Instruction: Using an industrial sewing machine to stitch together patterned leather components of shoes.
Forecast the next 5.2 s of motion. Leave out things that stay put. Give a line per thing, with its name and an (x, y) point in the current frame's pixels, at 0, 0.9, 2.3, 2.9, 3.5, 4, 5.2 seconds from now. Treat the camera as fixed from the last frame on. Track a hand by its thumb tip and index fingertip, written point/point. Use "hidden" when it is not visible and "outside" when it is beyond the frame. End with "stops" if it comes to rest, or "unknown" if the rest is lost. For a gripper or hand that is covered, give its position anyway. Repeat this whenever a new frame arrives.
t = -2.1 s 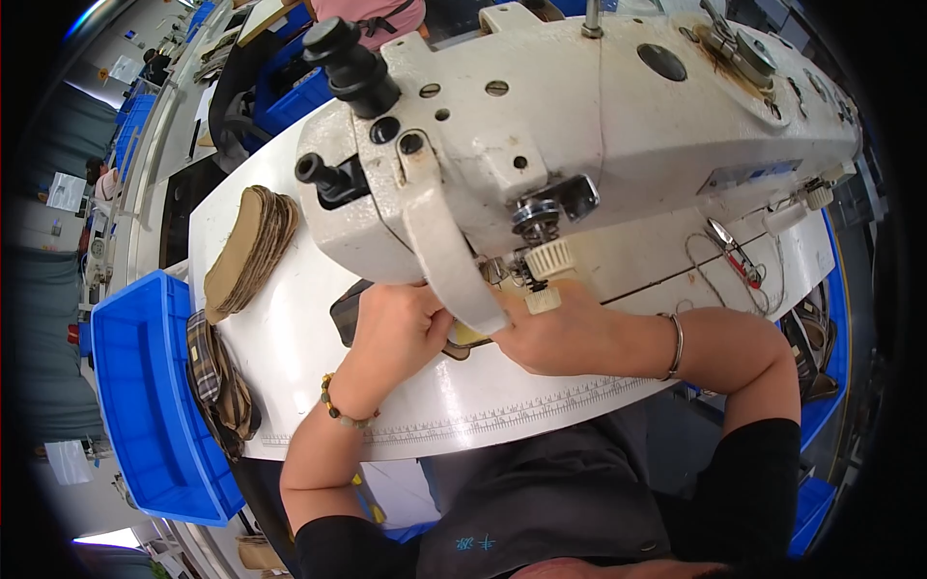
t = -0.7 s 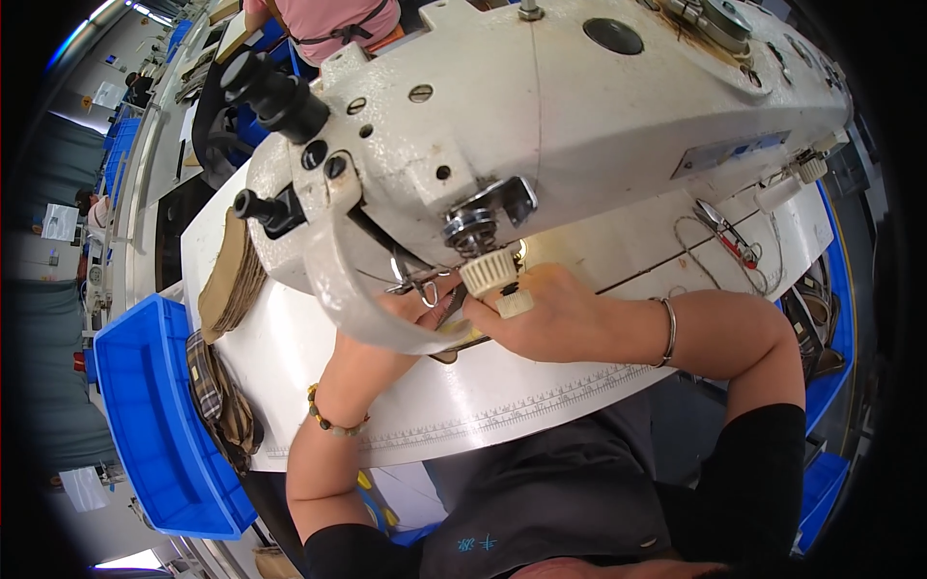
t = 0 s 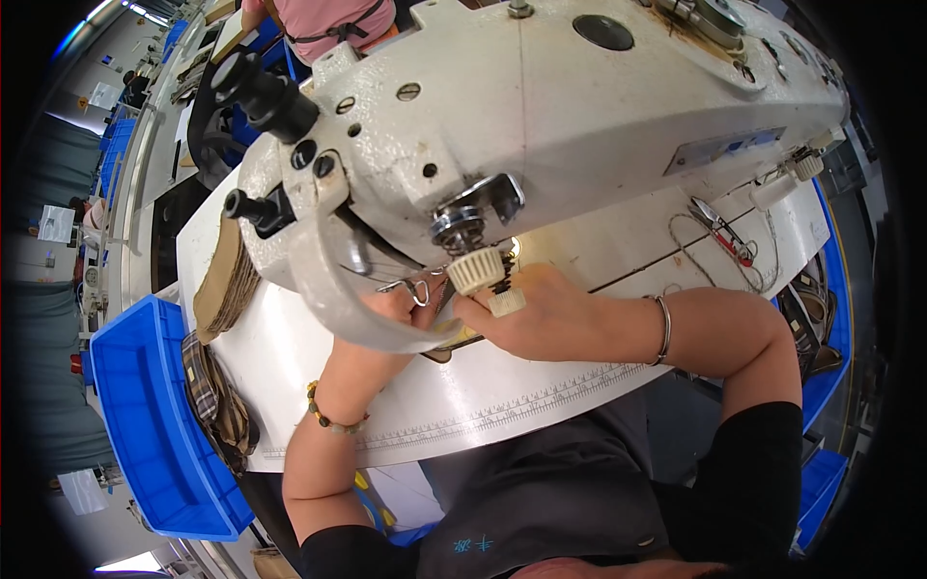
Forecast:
tan and dark leather shoe component: (443, 304) (433, 364) (449, 359) (464, 356) (457, 336) (457, 343) (432, 310)
left hand: (433, 294)/(436, 281) (440, 308)/(449, 288) (434, 321)/(448, 301) (452, 337)/(464, 310) (445, 313)/(449, 302) (451, 333)/(463, 312) (432, 357)/(448, 323)
right hand: (493, 315)/(483, 311) (487, 333)/(492, 330) (485, 353)/(478, 329) (502, 366)/(500, 348) (492, 332)/(500, 322) (508, 374)/(492, 345) (498, 345)/(497, 323)

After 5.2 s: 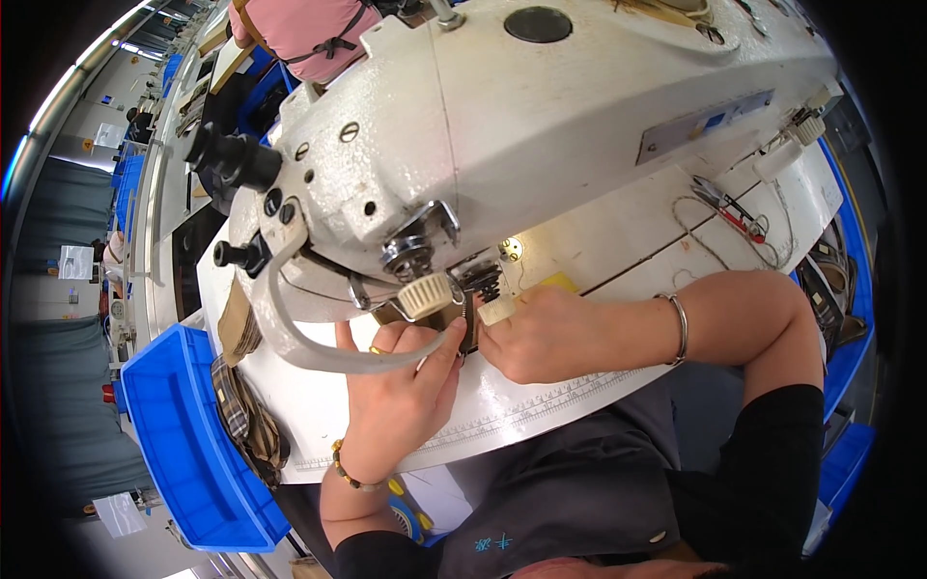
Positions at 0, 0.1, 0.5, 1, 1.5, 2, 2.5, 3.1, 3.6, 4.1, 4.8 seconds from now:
tan and dark leather shoe component: (442, 318) (447, 318) (448, 318) (447, 314) (444, 308) (443, 308) (449, 301) (468, 305) (445, 312) (449, 312) (450, 303)
left hand: (446, 364)/(458, 330) (455, 360)/(468, 330) (458, 351)/(463, 331) (455, 343)/(464, 323) (462, 347)/(475, 330) (468, 347)/(475, 330) (471, 341)/(479, 328) (454, 297)/(454, 286) (435, 311)/(434, 299) (440, 311)/(451, 297) (444, 298)/(445, 292)
right hand: (511, 347)/(508, 325) (510, 355)/(505, 333) (514, 360)/(518, 347) (503, 342)/(515, 339) (511, 353)/(518, 344) (520, 354)/(527, 346) (517, 357)/(527, 351) (512, 320)/(517, 320) (508, 324)/(515, 321) (507, 325)/(515, 324) (501, 303)/(489, 284)

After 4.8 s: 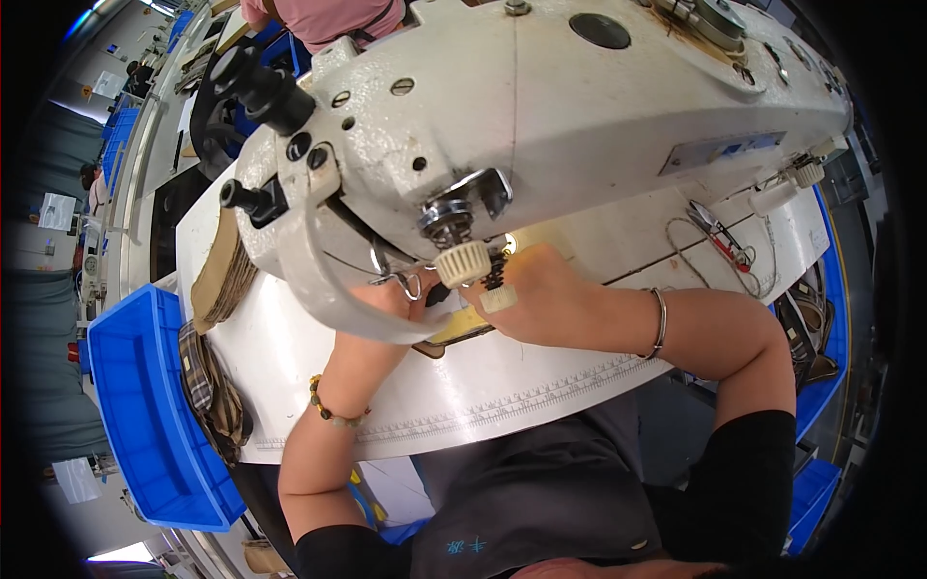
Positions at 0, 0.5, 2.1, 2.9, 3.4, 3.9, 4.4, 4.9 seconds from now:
tan and dark leather shoe component: (436, 292) (429, 293) (441, 287) (375, 279) (335, 274) (332, 282) (445, 282) (441, 276)
left hand: (431, 286)/(433, 280) (428, 320)/(422, 286) (433, 301)/(437, 279) (431, 300)/(436, 281) (436, 296)/(435, 279) (435, 293)/(437, 270) (414, 296)/(428, 279) (426, 299)/(438, 284)
right hand: (487, 299)/(477, 279) (495, 293)/(497, 289) (478, 296)/(467, 287) (491, 300)/(499, 292) (494, 297)/(501, 288) (486, 298)/(502, 292) (485, 310)/(474, 302) (498, 300)/(502, 294)

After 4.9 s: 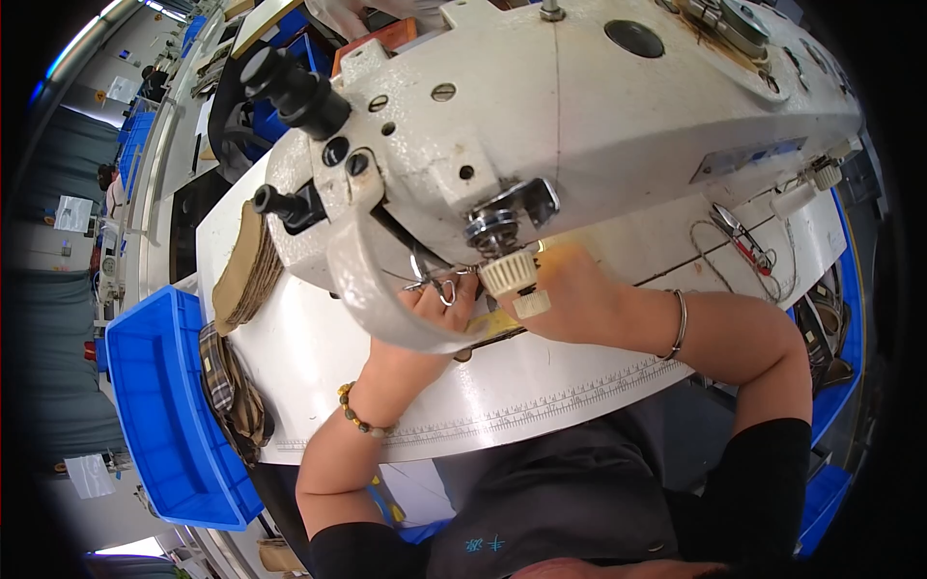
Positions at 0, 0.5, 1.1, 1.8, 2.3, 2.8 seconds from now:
tan and dark leather shoe component: (466, 278) hidden hidden hidden (402, 350) (718, 354)
left hand: (452, 301)/(464, 286) (452, 305)/(463, 288) (433, 298)/(448, 282) (440, 287)/(445, 280) (455, 374)/(463, 363) (538, 464)/(541, 464)
right hand: (523, 302)/(527, 296) (521, 310)/(527, 304) (522, 304)/(521, 290) (518, 300)/(525, 294) (515, 334)/(519, 309) (781, 370)/(767, 352)

